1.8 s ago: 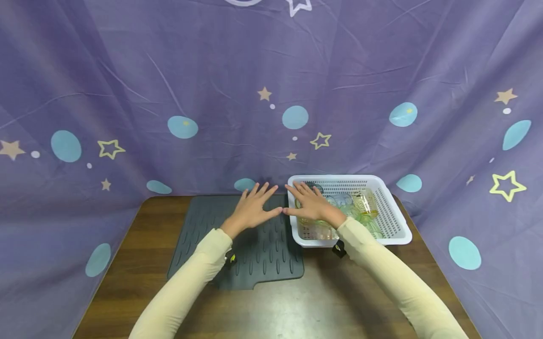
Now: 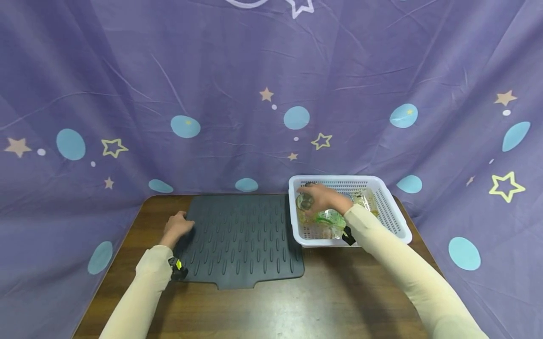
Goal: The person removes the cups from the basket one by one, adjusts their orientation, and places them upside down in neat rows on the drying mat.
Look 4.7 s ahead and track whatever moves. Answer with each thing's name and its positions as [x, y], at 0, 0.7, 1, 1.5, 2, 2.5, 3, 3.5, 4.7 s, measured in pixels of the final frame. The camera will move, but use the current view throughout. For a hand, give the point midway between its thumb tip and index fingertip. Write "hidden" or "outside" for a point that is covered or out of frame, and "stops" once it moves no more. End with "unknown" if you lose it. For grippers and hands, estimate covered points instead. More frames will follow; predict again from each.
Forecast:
amber glass cup: [306, 207] [304, 207] [307, 211] [309, 211] [310, 202] [304, 179] [300, 161] [286, 158] [274, 173]
left hand: [182, 218] [176, 226] [177, 227] [176, 228] [176, 227] [176, 227] [179, 223] [218, 176] [259, 168]
right hand: [295, 204] [296, 207] [297, 211] [310, 210] [304, 201] [304, 175] [306, 156] [293, 155] [278, 170]

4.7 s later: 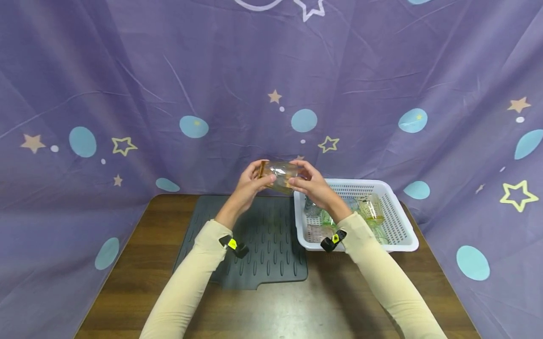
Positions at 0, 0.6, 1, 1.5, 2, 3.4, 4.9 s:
amber glass cup: [280, 175] [264, 176] [245, 181] [232, 187] [223, 194] [212, 201] [213, 203]
left hand: [265, 169] [252, 169] [238, 176] [227, 183] [218, 190] [208, 198] [208, 199]
right hand: [284, 172] [288, 180] [295, 195] [301, 209] [302, 216] [308, 231] [310, 231]

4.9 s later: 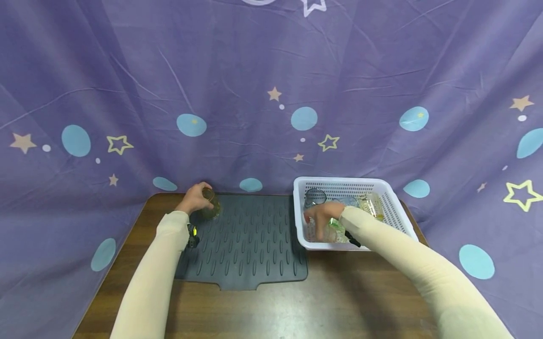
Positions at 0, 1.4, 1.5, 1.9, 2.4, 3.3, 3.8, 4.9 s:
pink glass cup: [319, 231] [313, 183] [313, 179] [308, 162] [309, 156] [292, 164] [273, 168] [249, 189]
left hand: [206, 198] [208, 191] [210, 185] [233, 163] [269, 157] [278, 160] [263, 162] [244, 186]
right hand: [309, 230] [315, 182] [315, 178] [313, 163] [311, 159] [295, 167] [293, 190] [314, 227]

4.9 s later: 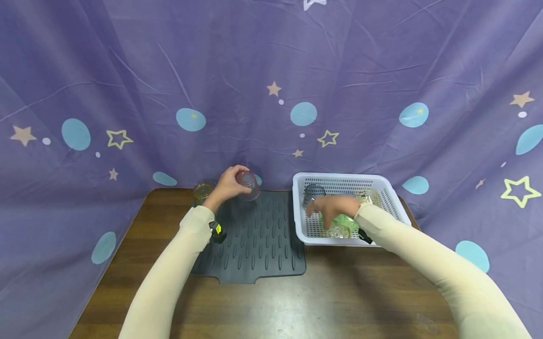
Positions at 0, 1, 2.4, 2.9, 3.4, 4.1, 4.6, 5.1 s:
pink glass cup: [248, 185] [239, 195] [231, 195] stops
pale yellow glass cup: [337, 231] [337, 231] [337, 231] [333, 229] [329, 227] [318, 214] [320, 187] [321, 169]
left hand: [243, 181] [236, 192] [229, 191] [226, 192] [226, 191] [226, 191] [227, 191] [236, 179]
right hand: [312, 222] [318, 233] [320, 234] [319, 233] [319, 230] [317, 210] [324, 185] [325, 172]

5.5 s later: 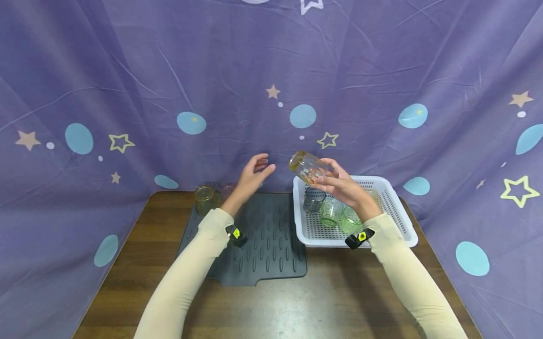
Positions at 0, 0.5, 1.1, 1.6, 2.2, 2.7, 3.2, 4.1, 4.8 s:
pale yellow glass cup: [311, 169] [298, 170] [290, 169] [271, 172] [263, 180] [260, 186] [258, 192] [257, 197] [256, 198]
left hand: [263, 161] [285, 163] [283, 162] [266, 168] [259, 178] [256, 184] [255, 189] [254, 193] [254, 195]
right hand: [313, 171] [303, 172] [299, 169] [310, 181] [324, 199] [332, 206] [337, 213] [340, 217] [341, 218]

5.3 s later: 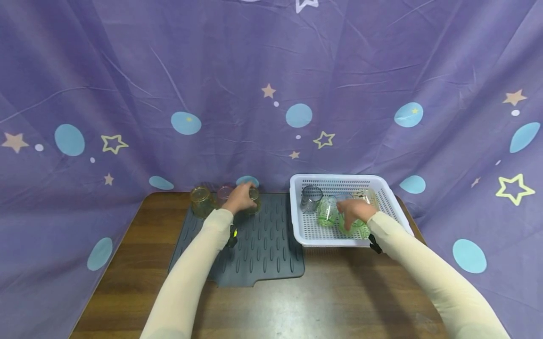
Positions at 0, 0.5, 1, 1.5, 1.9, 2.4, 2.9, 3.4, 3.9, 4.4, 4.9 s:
green glass cup: [350, 223] [351, 225] [345, 222] [336, 205] [329, 187] [310, 179] [302, 180] [284, 183] [252, 200] [225, 211] hidden
left hand: [250, 196] [248, 196] [249, 195] [254, 190] [266, 180] [292, 172] [287, 171] [274, 177] [245, 193] [218, 206] unknown
right hand: [339, 221] [342, 222] [340, 219] [335, 201] [329, 184] [312, 176] [304, 176] [311, 175] [324, 188] [339, 202] [356, 216]

